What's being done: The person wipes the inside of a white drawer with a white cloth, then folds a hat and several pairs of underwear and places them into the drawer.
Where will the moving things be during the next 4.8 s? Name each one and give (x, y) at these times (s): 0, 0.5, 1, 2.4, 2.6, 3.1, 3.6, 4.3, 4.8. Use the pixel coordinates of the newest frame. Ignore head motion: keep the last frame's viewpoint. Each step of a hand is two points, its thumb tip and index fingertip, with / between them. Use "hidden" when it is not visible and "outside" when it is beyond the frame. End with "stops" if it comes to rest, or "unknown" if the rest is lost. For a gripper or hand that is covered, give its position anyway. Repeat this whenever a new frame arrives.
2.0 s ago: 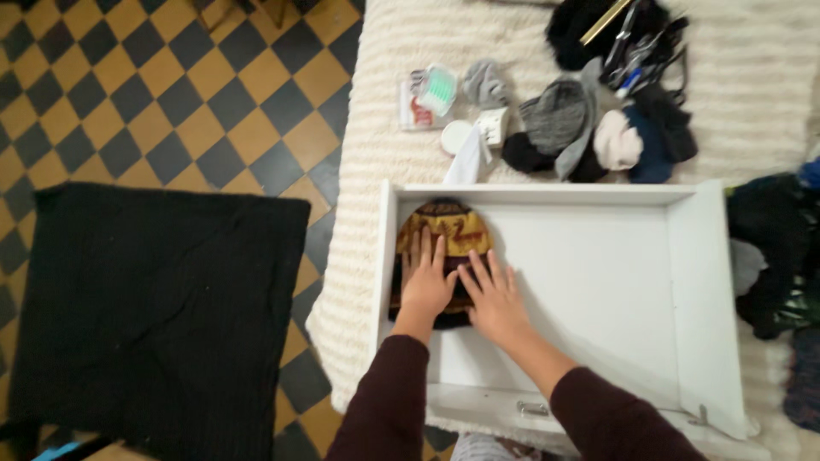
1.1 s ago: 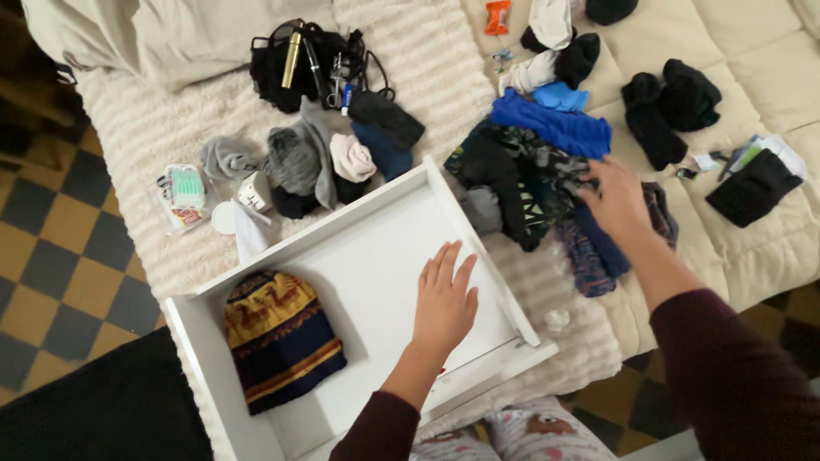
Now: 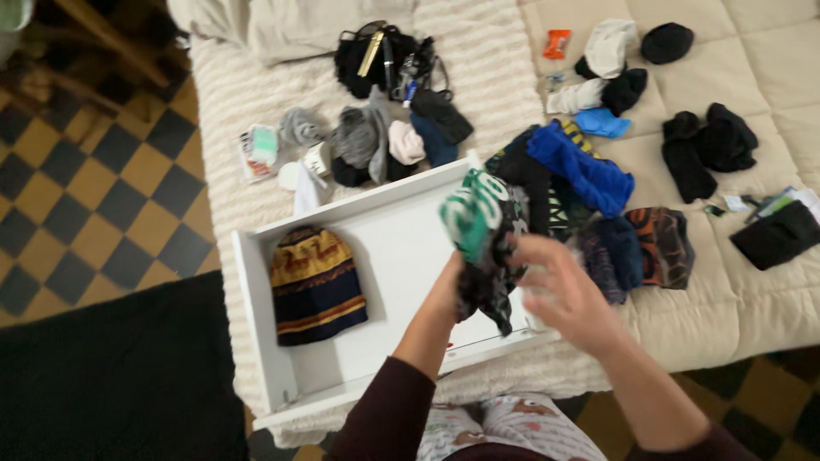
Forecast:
black camouflage boxer briefs with green waistband: (484, 243) (419, 269) (386, 261) (388, 268) (388, 266) (384, 294) (395, 298) (435, 292) (413, 292)
left hand: (474, 238)/(502, 234) (356, 270)/(366, 281) (255, 283)/(263, 273) (313, 329)/(318, 300) (309, 320)/(310, 299) (265, 325)/(270, 319) (297, 298)/(304, 299) (427, 298)/(389, 279) (408, 311)/(408, 279)
right hand: (517, 301)/(511, 261) (470, 246)/(487, 256) (503, 202)/(501, 201) (475, 308)/(461, 298) (480, 303)/(466, 283) (497, 279)/(500, 269) (477, 261)/(493, 252) (486, 281)/(484, 273) (440, 300)/(436, 278)

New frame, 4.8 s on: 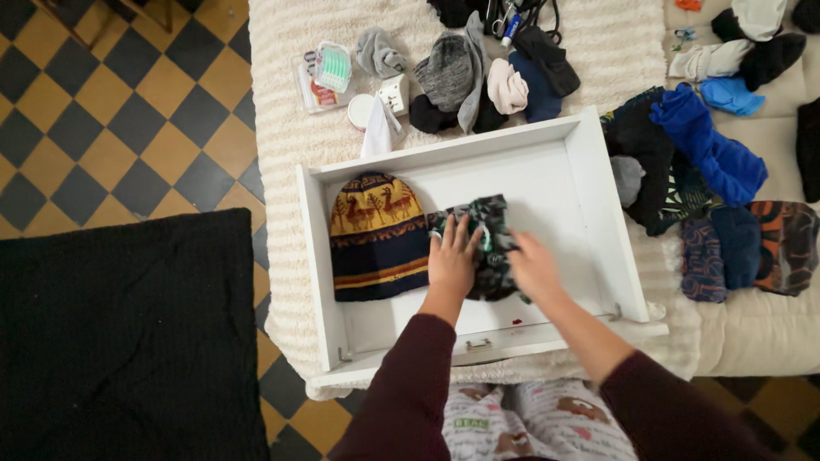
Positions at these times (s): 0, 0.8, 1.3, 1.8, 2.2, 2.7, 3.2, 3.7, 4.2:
black camouflage boxer briefs with green waistband: (479, 243) (461, 236) (467, 219) (457, 213) (500, 201) (530, 214) (696, 289) outside outside
left hand: (476, 262)/(481, 228) (450, 274)/(457, 264) (449, 250)/(466, 230) (471, 243)/(480, 219) (482, 230)/(483, 198) (514, 196)/(510, 169) (672, 295)/(743, 247) outside outside
right hand: (515, 255)/(511, 232) (514, 274)/(491, 265) (501, 224)/(501, 211) (499, 213)/(505, 214) (493, 226)/(515, 198) (570, 190)/(555, 178) (735, 200)/(710, 203) outside outside

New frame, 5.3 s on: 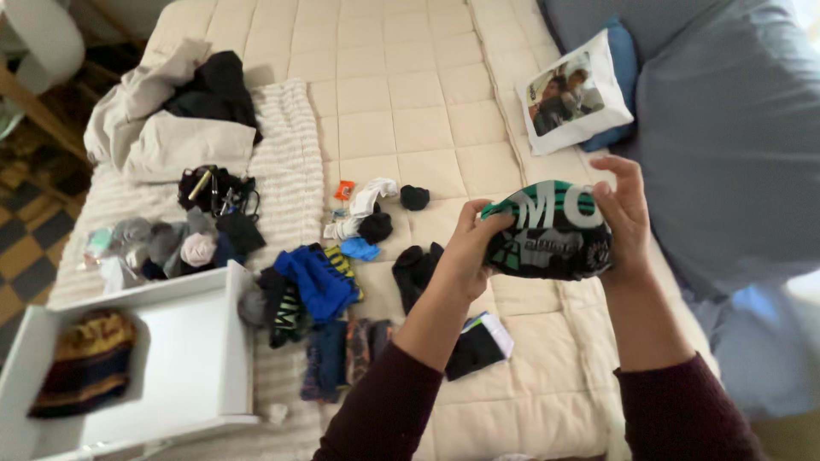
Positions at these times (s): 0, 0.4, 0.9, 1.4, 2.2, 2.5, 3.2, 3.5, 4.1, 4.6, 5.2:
black camouflage boxer briefs with green waistband: (548, 232) (557, 210) (535, 229) (513, 221) (504, 220) stops
royal blue boxer briefs: (315, 282) (315, 282) (315, 282) (315, 282) (368, 268) (377, 359) (416, 319) (488, 314) (572, 302) (631, 259) (594, 255)
folded black cloth: (473, 351) (473, 351) (473, 351) (473, 351) (473, 351) (473, 358) (427, 348) (408, 343) stops
left hand: (501, 219)/(497, 209) (485, 182)/(532, 174) (484, 228)/(505, 227) (429, 259)/(419, 255) (341, 296)/(335, 291) (352, 356)/(352, 332) (402, 316)/(403, 295) (481, 319)/(474, 287) (552, 303)/(550, 286) (537, 291)/(535, 281) (508, 302)/(522, 282)
right hand: (599, 183)/(598, 165) (592, 167)/(577, 171) (545, 233)/(545, 219) (531, 222)/(540, 217) (451, 306)/(446, 277) (479, 362)/(481, 338) (457, 302)/(453, 292) (491, 316)/(486, 281) (584, 283)/(577, 266) (691, 214)/(689, 202) (702, 280)/(694, 269)

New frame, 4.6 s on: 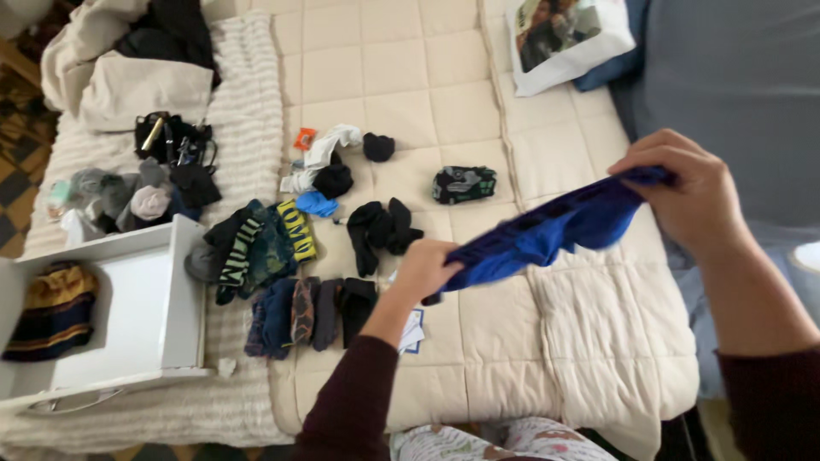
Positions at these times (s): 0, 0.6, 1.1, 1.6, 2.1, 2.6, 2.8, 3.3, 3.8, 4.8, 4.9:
royal blue boxer briefs: (551, 237) (526, 229) (522, 259) (519, 259) (534, 295) (522, 281) (540, 273) (510, 279) (509, 278) (518, 235) (513, 259)
left hand: (462, 266)/(463, 255) (424, 278)/(440, 256) (437, 295)/(433, 288) (441, 308)/(455, 279) (416, 256)/(419, 248) (442, 257)/(431, 249) (490, 258)/(478, 245) (463, 284)/(464, 271) (477, 293)/(500, 280) (517, 245)/(508, 232) (507, 249)/(500, 233)
right hand: (622, 185)/(617, 168) (661, 259)/(652, 246) (623, 291)/(623, 282) (609, 291)/(585, 262) (641, 246)/(637, 244) (595, 267)/(613, 255) (594, 254)/(616, 237) (510, 261)/(520, 246) (544, 304)/(516, 279) (529, 241)/(539, 235) (538, 246)/(537, 243)

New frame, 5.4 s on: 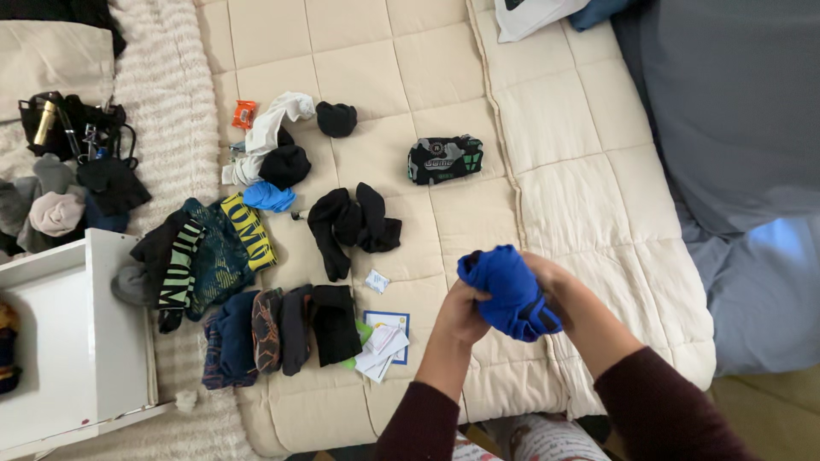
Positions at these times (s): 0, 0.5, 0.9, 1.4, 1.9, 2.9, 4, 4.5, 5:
royal blue boxer briefs: (510, 292) (480, 265) (472, 257) (488, 255) (489, 249) (443, 154) (460, 158) stops
teal patterned boxer briefs with yellow waistband: (231, 246) (231, 246) (231, 246) (231, 246) (231, 246) (231, 246) (231, 246) (213, 236) (93, 278)
left hand: (486, 296)/(497, 259) (464, 271)/(475, 245) (451, 266)/(460, 239) (426, 279)/(442, 233) (410, 243)/(431, 223) (415, 138)/(403, 139) (412, 204)/(392, 173) (261, 260)/(261, 252) (140, 284)/(117, 269)
right hand: (503, 261)/(488, 270) (527, 287)/(497, 260) (518, 309)/(517, 290) (564, 232)/(529, 240) (547, 229)/(523, 216) (472, 145)/(480, 141) (452, 209)/(445, 161) (317, 287)/(307, 268) (203, 248)/(184, 240)

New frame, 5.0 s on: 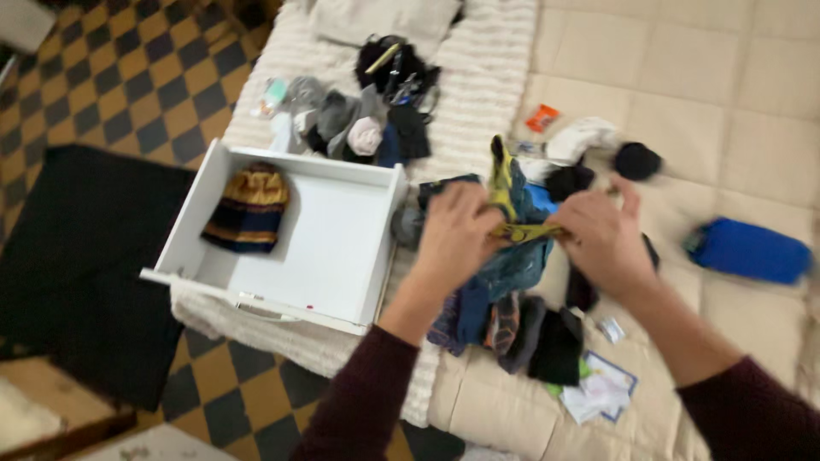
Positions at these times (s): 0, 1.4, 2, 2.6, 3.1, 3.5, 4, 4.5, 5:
teal patterned boxer briefs with yellow waistband: (515, 230) outside outside outside (810, 421) outside outside outside (803, 384)
left hand: (506, 244)/(502, 224) (674, 417)/(691, 407) (679, 333)/(664, 330) (681, 345)/(704, 337) (638, 324)/(639, 321) (699, 360)/(678, 342) (813, 432)/(804, 403) (730, 423)/(784, 416) (760, 380)/(756, 360)
right hand: (556, 235)/(553, 223) outside outside outside outside outside outside (814, 432)/(800, 408) (793, 413)/(793, 401)

